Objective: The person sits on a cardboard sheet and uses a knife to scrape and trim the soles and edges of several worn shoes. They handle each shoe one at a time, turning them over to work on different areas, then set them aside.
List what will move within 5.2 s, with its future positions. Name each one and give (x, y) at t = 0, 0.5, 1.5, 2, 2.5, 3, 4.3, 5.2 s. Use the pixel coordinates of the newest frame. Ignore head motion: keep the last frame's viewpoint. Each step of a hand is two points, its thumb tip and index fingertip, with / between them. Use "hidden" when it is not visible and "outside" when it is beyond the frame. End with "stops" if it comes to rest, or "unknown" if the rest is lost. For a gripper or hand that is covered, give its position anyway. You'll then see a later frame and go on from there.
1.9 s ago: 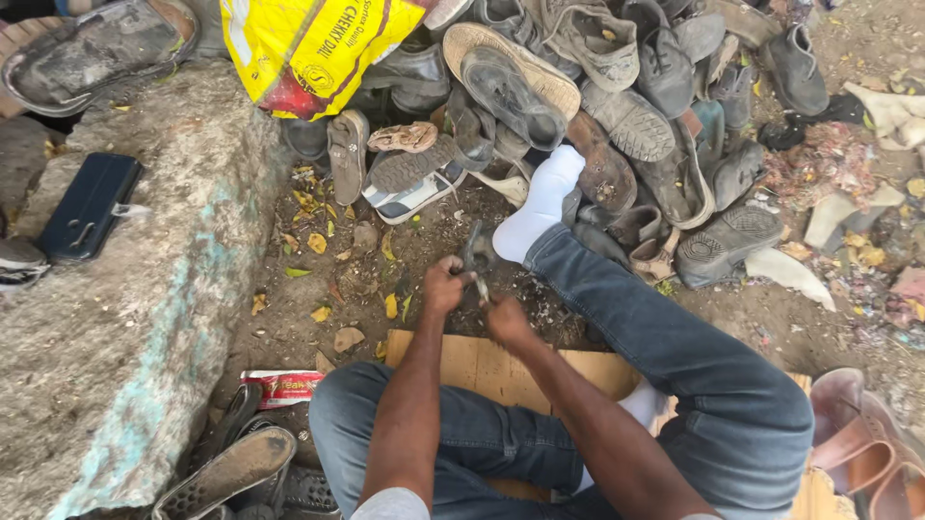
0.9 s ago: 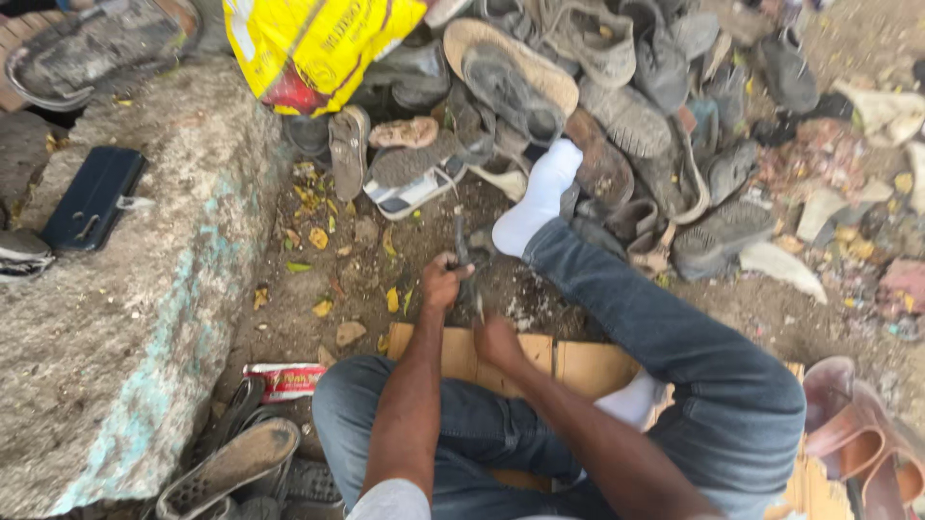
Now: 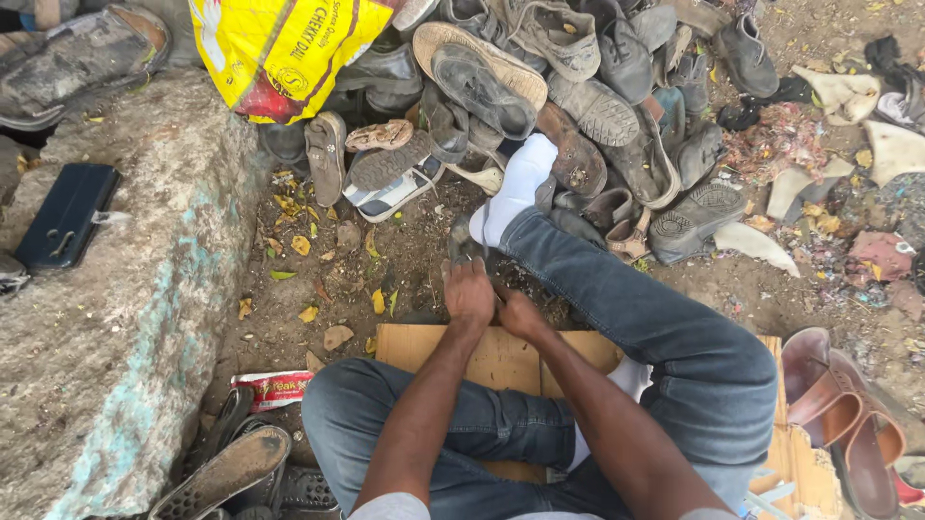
knife: (499, 293) (486, 296) (495, 304) (481, 332) (491, 316) (519, 304) (486, 285) (480, 283)
dark grey worn shoe: (473, 251) (468, 254) (476, 258) (478, 265) (493, 264) (488, 270) (474, 252) (463, 249)
left hand: (483, 275)/(478, 262) (481, 269)/(478, 265) (486, 268)/(481, 261) (480, 265)/(478, 257) (473, 289)/(493, 278) (483, 285)/(490, 281) (475, 253)/(470, 249) (464, 258)/(459, 254)
right hand: (494, 300)/(490, 285) (489, 303)/(493, 298) (490, 321)/(494, 309) (477, 338)/(476, 330) (490, 331)/(488, 318) (520, 320)/(516, 309) (488, 297)/(489, 292) (479, 298)/(479, 284)

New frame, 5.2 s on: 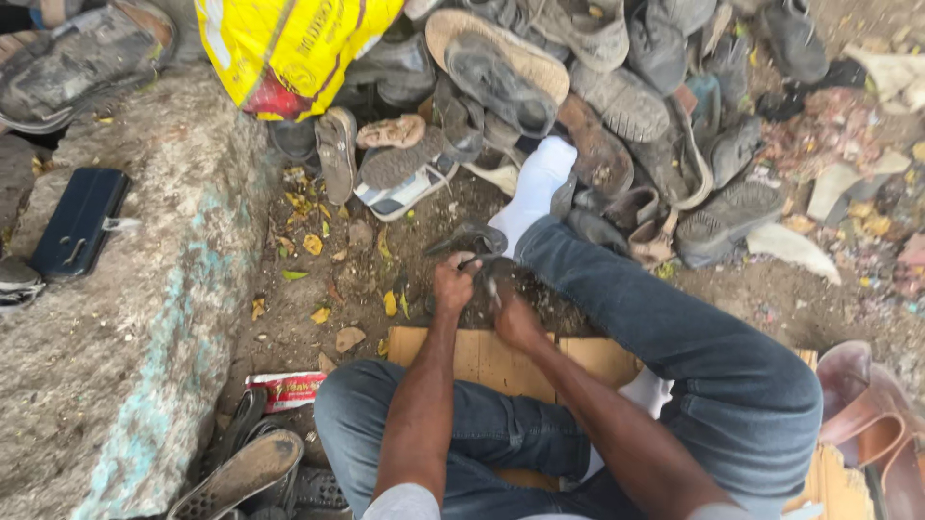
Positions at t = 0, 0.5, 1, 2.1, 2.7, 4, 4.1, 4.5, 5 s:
knife: (493, 290) (484, 322) (508, 314) (514, 329) (515, 320) (515, 331) (502, 310) hidden hidden
dark grey worn shoe: (476, 254) (474, 260) (487, 265) (487, 263) (492, 268) (478, 299) (477, 298) (476, 295) (475, 307)
left hand: (477, 264)/(472, 259) (478, 262)/(472, 257) (495, 294)/(484, 284) (502, 286)/(496, 285) (502, 280)/(501, 280) (466, 296)/(460, 295) (465, 300)/(459, 299) (463, 304)/(455, 308) (464, 316)/(456, 317)
right hand: (492, 306)/(492, 291) (490, 339)/(490, 325) (509, 330)/(512, 314) (517, 349)/(516, 339) (509, 340)/(508, 336) (514, 345)/(514, 323) (501, 322)/(500, 304) (498, 327)/(494, 309) (504, 340)/(497, 326)

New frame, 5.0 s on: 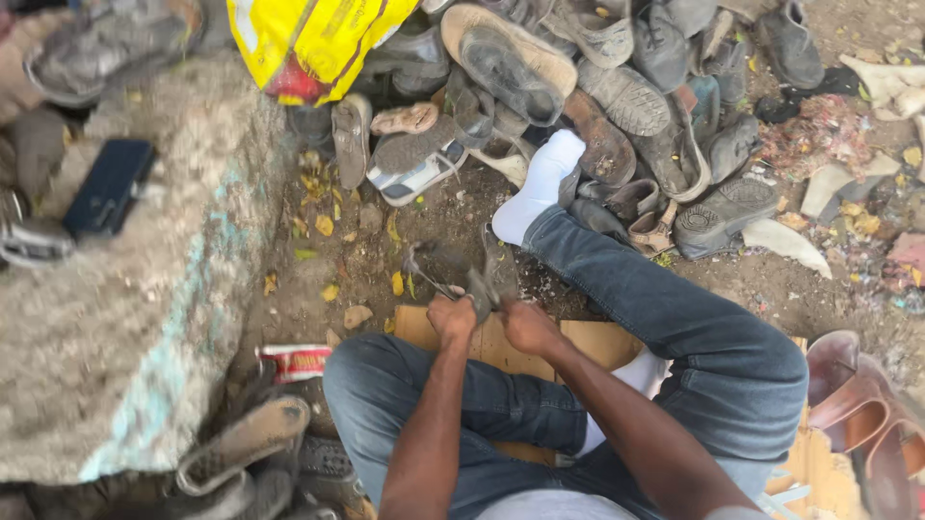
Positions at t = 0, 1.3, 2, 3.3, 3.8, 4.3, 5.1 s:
knife: hidden (556, 284) (535, 290) (546, 296) (530, 296) (516, 294) (497, 290)
dark grey worn shoe: (478, 282) (507, 253) (123, 471) hidden hidden hidden hidden
cream loafer shoe: (504, 163) (504, 163) (504, 163) (476, 260) (487, 249) stops
left hand: (467, 292)/(459, 293) (506, 254)/(480, 258) (307, 378)/(309, 349) (467, 294)/(464, 282) (481, 289)/(480, 281) (480, 289)/(485, 283) (474, 274)/(468, 265)
right hand: (507, 312)/(500, 298) (559, 318)/(563, 291) (545, 326)/(548, 297) (553, 332)/(557, 301) (547, 327)/(545, 298) (514, 301)/(508, 276) (514, 329)/(510, 290)

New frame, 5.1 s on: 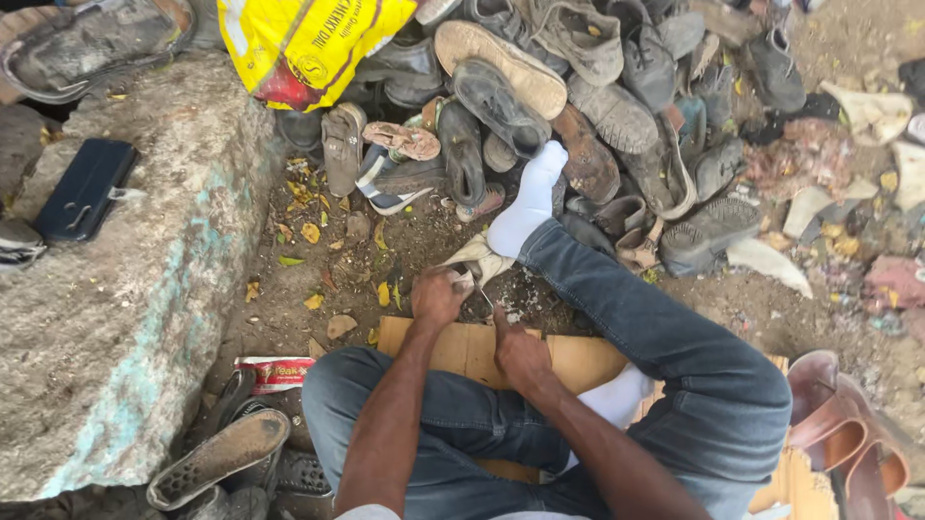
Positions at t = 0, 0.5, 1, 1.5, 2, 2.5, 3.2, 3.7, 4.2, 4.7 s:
knife: (488, 302) (484, 304) (476, 311) (479, 326) (483, 347) (485, 344) (487, 339) (504, 341) (520, 343) (529, 293)
cream loafer shoe: (478, 261) (477, 259) (477, 257) (486, 273) (494, 281) (495, 277) (500, 279) (510, 277) (521, 288) (463, 280)
left hand: (465, 286)/(459, 277) (467, 288)/(462, 279) (467, 285)/(466, 278) (481, 292)/(479, 286) (484, 286)/(485, 280) (500, 293)/(503, 288) (507, 293)/(510, 285) (518, 296)/(521, 289) (503, 302)/(506, 292) (516, 274)/(515, 266)
right hand: (505, 341)/(501, 302) (492, 327)/(486, 319) (481, 327)/(474, 322) (472, 336)/(474, 328) (477, 376)/(481, 347) (488, 326)/(484, 321) (483, 348)/(474, 340) (474, 335)/(472, 324) (516, 362)/(513, 345) (534, 307)/(533, 294)

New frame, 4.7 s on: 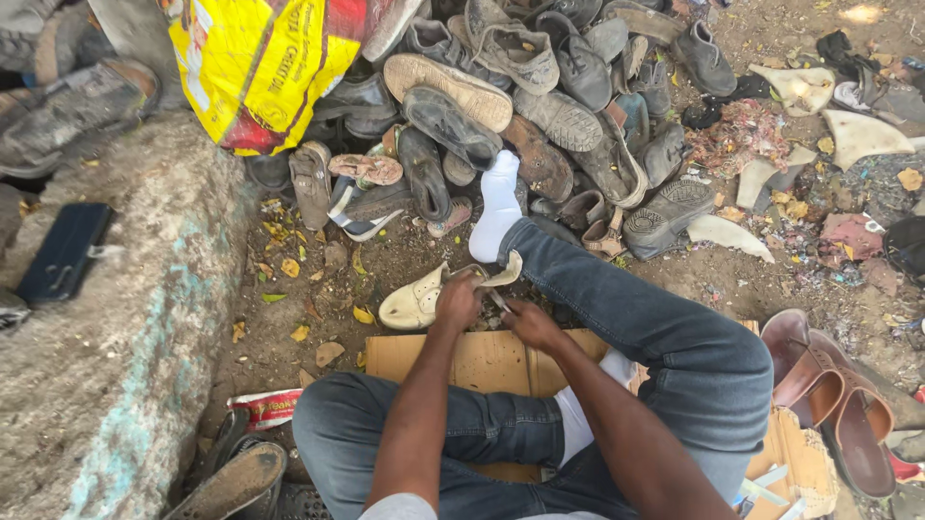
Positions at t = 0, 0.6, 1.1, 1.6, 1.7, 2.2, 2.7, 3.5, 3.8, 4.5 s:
knife: (500, 302) (482, 309) (468, 317) (460, 313) (459, 332) (441, 355) (486, 328) (494, 323) (482, 312) (484, 350)
cream loafer shoe: (432, 296) (424, 296) (423, 296) (420, 285) (419, 289) (413, 278) (429, 291) (463, 283) (459, 284) (449, 283)
left hand: (485, 285)/(484, 278) (470, 275)/(468, 269) (461, 271)/(461, 269) (445, 268)/(443, 266) (442, 267)/(439, 265) (432, 262)/(427, 256) (457, 312)/(439, 300) (481, 290)/(471, 298) (473, 285)/(468, 293) (458, 281)/(455, 294)
right hand: (506, 315)/(504, 303) (486, 325)/(485, 310) (469, 327)/(468, 312) (461, 331)/(461, 312) (463, 343)/(463, 321) (453, 377)/(451, 353) (490, 357)/(490, 330) (498, 337)/(495, 319) (484, 325)/(482, 315) (484, 359)/(483, 358)

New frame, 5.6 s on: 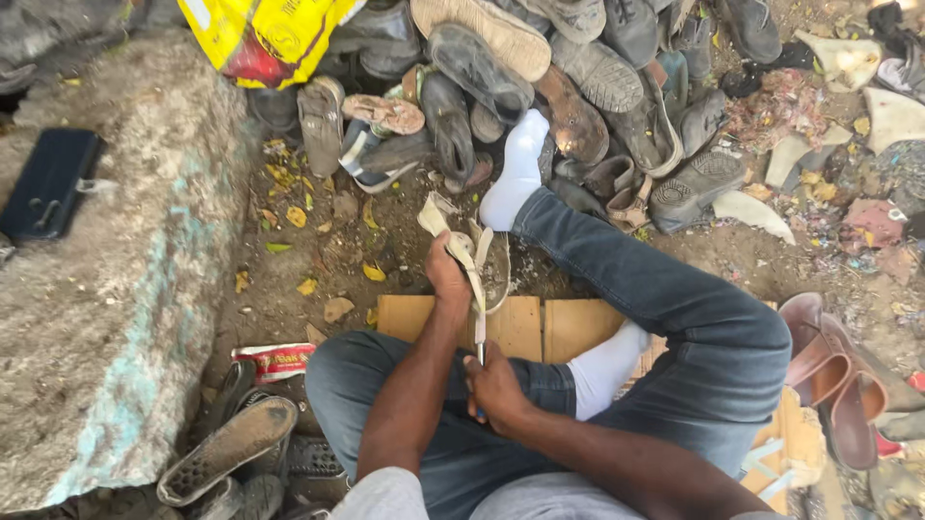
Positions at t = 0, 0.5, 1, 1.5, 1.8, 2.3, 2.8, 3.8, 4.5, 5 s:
knife: (480, 341) (470, 332) (460, 324) (473, 238) (477, 249) (484, 276) (472, 308) (508, 322) (557, 280) (556, 278)
cream loafer shoe: (464, 260) (463, 262) (438, 255) (436, 255) (432, 254) (428, 255) (420, 256) (344, 265) hidden hidden
left hand: (443, 235)/(455, 237) (433, 233)/(445, 235) (458, 236)/(441, 214) (455, 236)/(437, 246) (457, 240)/(440, 242) (448, 247)/(439, 246) (428, 244)/(422, 250) (324, 247)/(334, 265) (497, 296)/(494, 297) (420, 299)/(419, 289)
right hand: (466, 357)/(468, 351) (462, 349)/(459, 343) (473, 352)/(470, 323) (480, 254)/(477, 241) (482, 269)/(485, 259) (482, 287)/(484, 279) (473, 321)/(470, 303) (525, 360)/(523, 344) (562, 315)/(564, 284) (565, 319)/(566, 286)

